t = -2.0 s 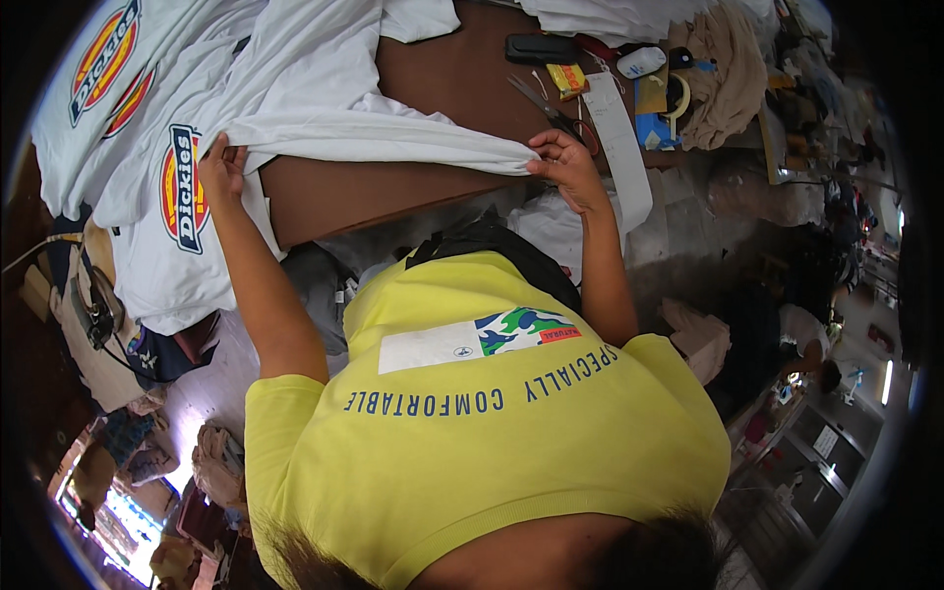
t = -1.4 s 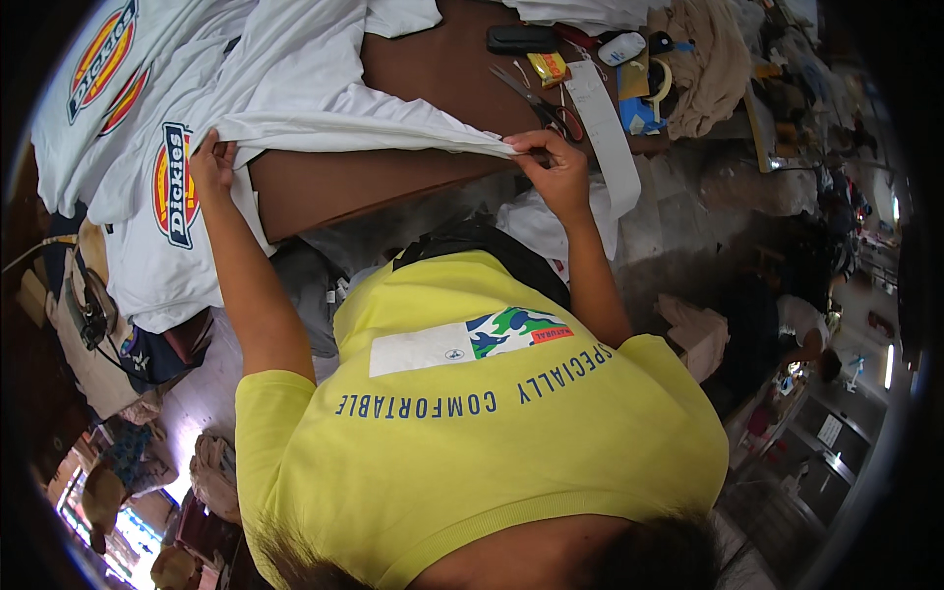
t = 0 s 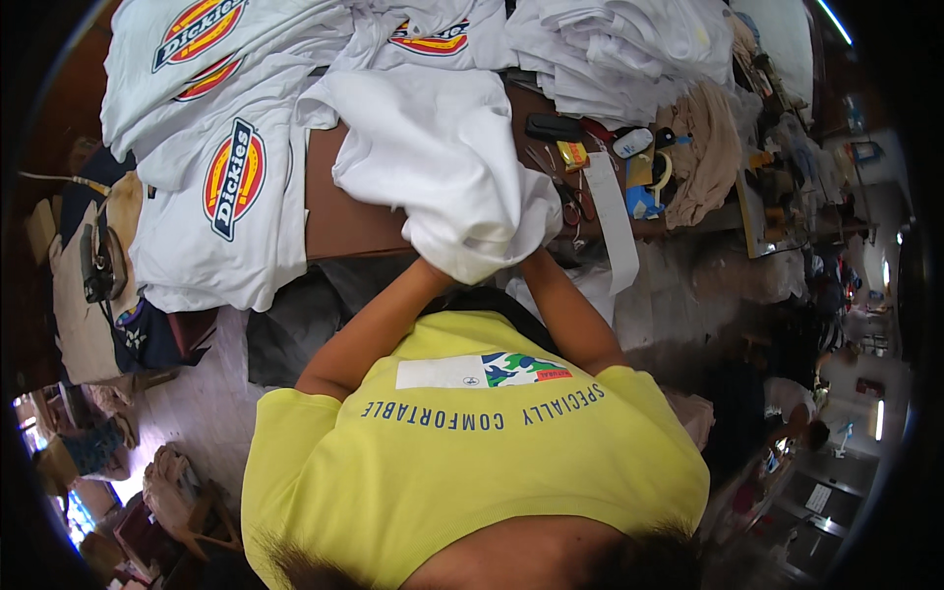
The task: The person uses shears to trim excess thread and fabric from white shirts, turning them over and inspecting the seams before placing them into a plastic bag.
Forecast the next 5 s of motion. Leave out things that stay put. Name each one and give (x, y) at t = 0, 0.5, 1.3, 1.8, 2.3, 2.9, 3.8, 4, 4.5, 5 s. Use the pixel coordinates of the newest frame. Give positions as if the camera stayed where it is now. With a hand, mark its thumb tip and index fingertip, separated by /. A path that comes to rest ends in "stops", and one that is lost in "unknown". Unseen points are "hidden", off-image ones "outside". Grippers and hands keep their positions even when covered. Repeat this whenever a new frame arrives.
white Dickies tank top: (435, 162) (416, 187) (417, 290) (427, 256) (478, 232) (402, 194) (398, 155) (397, 160) (407, 179) (403, 185)
left hand: (486, 223)/(499, 204) (375, 223)/(377, 204) (374, 293)/(382, 280) (343, 298)/(349, 264) (305, 297)/(260, 175) unknown
right hand: (481, 185)/(495, 153) (488, 182)/(502, 152) (469, 282)/(467, 263) (486, 268)/(455, 245) (686, 244)/(661, 191) (674, 26)/(662, 11) (546, 204)/(538, 190) (541, 231)/(527, 216) (588, 250)/(592, 254) (564, 266)/(569, 274)

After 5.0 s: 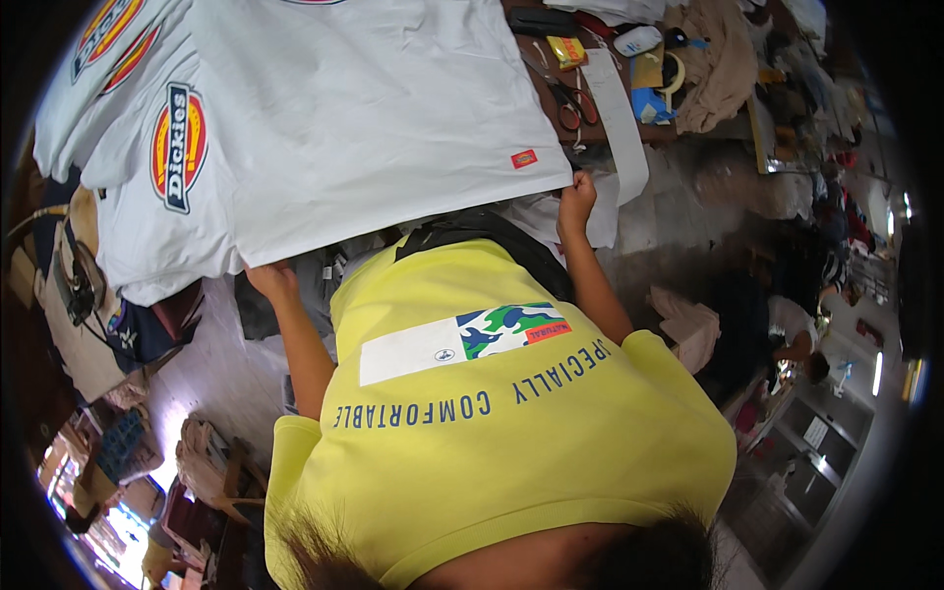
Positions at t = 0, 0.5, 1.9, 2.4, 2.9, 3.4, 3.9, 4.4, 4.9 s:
white Dickies tank top: (369, 103) (369, 103) hidden outside (338, 44) (341, 69) (357, 86) (357, 93) (370, 112)
left hand: (254, 242)/(250, 233) (251, 258)/(240, 261) unknown
right hand: (565, 174)/(571, 184) (566, 171)/(557, 164) unknown

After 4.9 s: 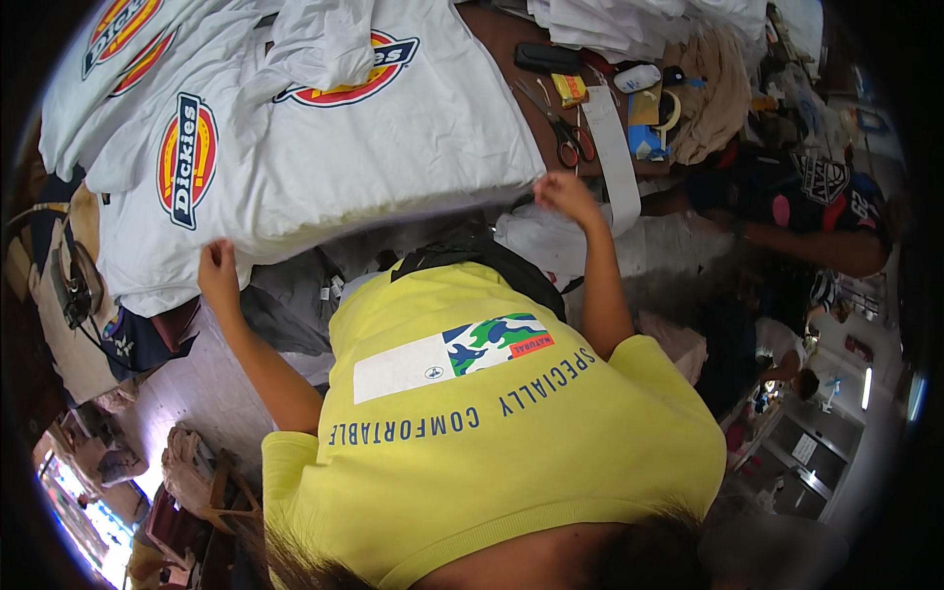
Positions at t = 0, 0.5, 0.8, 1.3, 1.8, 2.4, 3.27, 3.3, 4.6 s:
white Dickies tank top: (376, 140) (381, 153) (385, 165) (376, 167) (394, 164) (409, 146) (387, 148) (387, 148) (401, 166)
left hand: (232, 242)/(225, 241) (227, 249)/(214, 245) (265, 214)/(252, 193) (233, 196)/(231, 195) (241, 241)/(228, 234) (302, 182)/(327, 158) (258, 70)/(260, 70) (264, 72)/(263, 73) (266, 274)/(262, 269)
right hand: (537, 191)/(538, 194) (525, 158)/(537, 150) (499, 130)/(511, 117) (493, 116)/(496, 110) (545, 155)/(553, 147) (480, 27)/(449, 36) (484, 12)/(475, 18) (482, 15)/(473, 21) (564, 193)/(566, 184)

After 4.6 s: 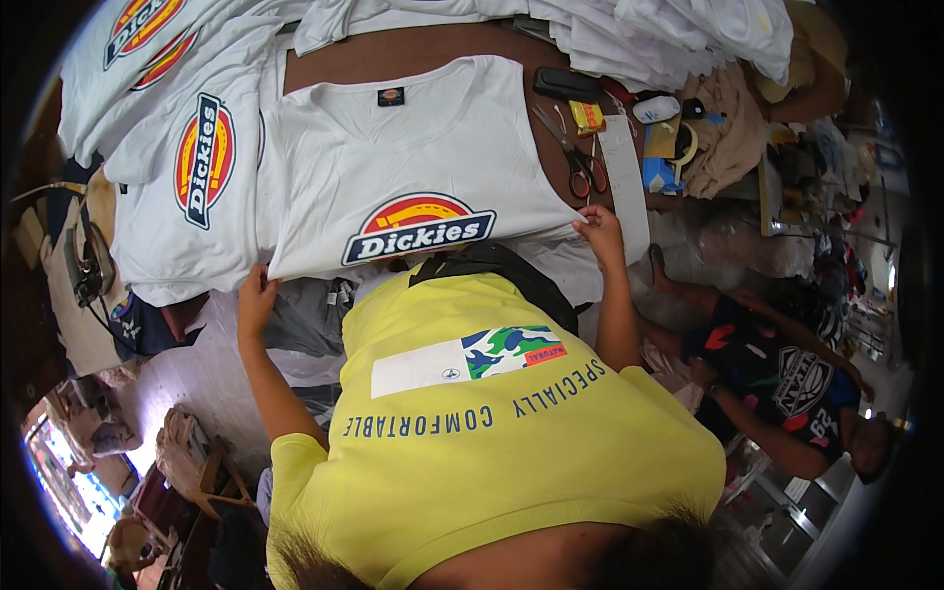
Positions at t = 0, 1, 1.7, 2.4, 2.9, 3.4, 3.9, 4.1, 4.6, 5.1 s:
white Dickies tank top: (413, 184) (407, 180) (411, 173) (402, 166) (407, 165) (420, 157) (412, 168) (419, 163) (443, 162) (447, 165)
left hand: (275, 279)/(271, 273) (313, 94)/(301, 88) (317, 77)/(309, 80) (456, 153)/(463, 122) unknown
right hand: (573, 222)/(577, 213) (481, 77)/(489, 58) (485, 60)/(496, 54) (482, 62)/(492, 55) (480, 37)/(486, 32) (479, 52)/(485, 36) (493, 84)/(494, 64) (560, 149)/(560, 144) (552, 223)/(553, 218) (550, 236)/(562, 231)

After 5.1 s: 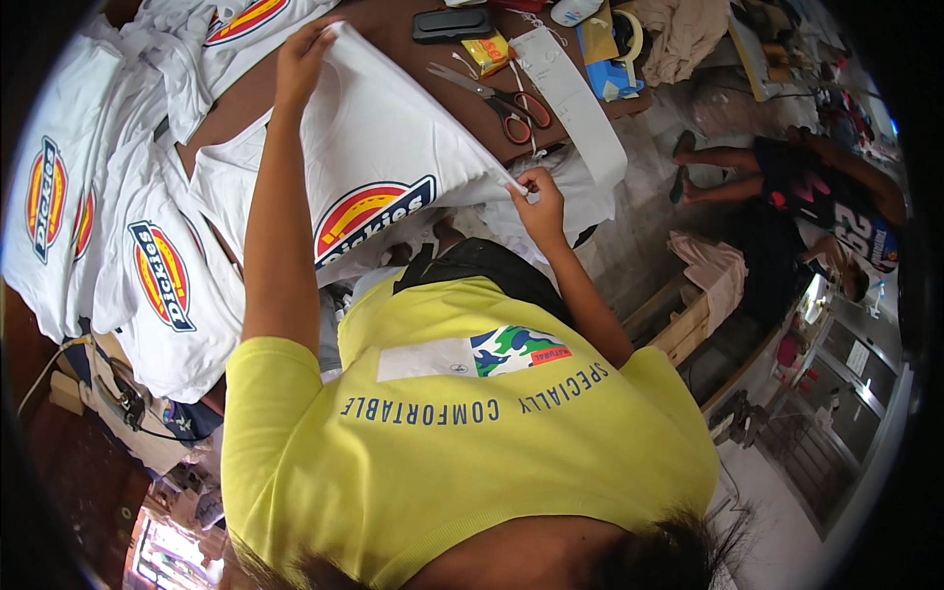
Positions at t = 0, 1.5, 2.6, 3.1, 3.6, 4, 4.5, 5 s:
white Dickies tank top: (366, 170) (356, 190) (352, 177) (337, 190) (324, 196) (270, 191) (319, 174) (323, 175)
left hand: (330, 36)/(337, 23) (279, 129)/(265, 114) (363, 63)/(330, 31) (298, 302)/(278, 299) (308, 295)/(297, 285) (219, 279)/(200, 256) (301, 272)/(296, 255) (297, 264)/(292, 255)
right hand: (511, 190)/(521, 181) (504, 203)/(507, 194) (508, 155)/(511, 130) (351, 115)/(332, 88) (225, 131)/(219, 115) outside (369, 52)/(366, 32) (356, 56)/(361, 44)

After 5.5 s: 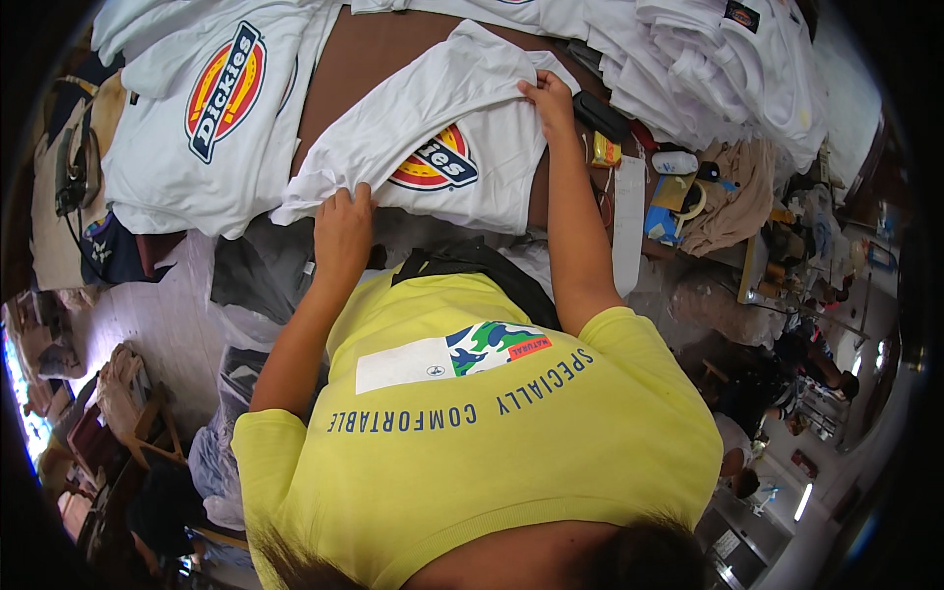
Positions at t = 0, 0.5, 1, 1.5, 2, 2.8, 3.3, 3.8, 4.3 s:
white Dickies tank top: (428, 140) (434, 145) (431, 145) (427, 138) (410, 118) (418, 147) (435, 153) stops
left hand: (368, 205)/(362, 195) (365, 225)/(369, 211) (360, 214)/(369, 199) (344, 194)/(338, 185) (282, 158)/(262, 138) (254, 220)/(261, 205) (353, 60)/(343, 50) (362, 46)/(349, 35) (365, 27)/(352, 26)
right hand: (517, 84)/(523, 75) (523, 81)/(537, 71) (539, 79)/(551, 71) (554, 53)/(564, 47) (340, 133)/(327, 106) (505, 166)/(520, 134) (506, 129)/(525, 102) (527, 100)/(540, 82) (527, 63)/(535, 56)

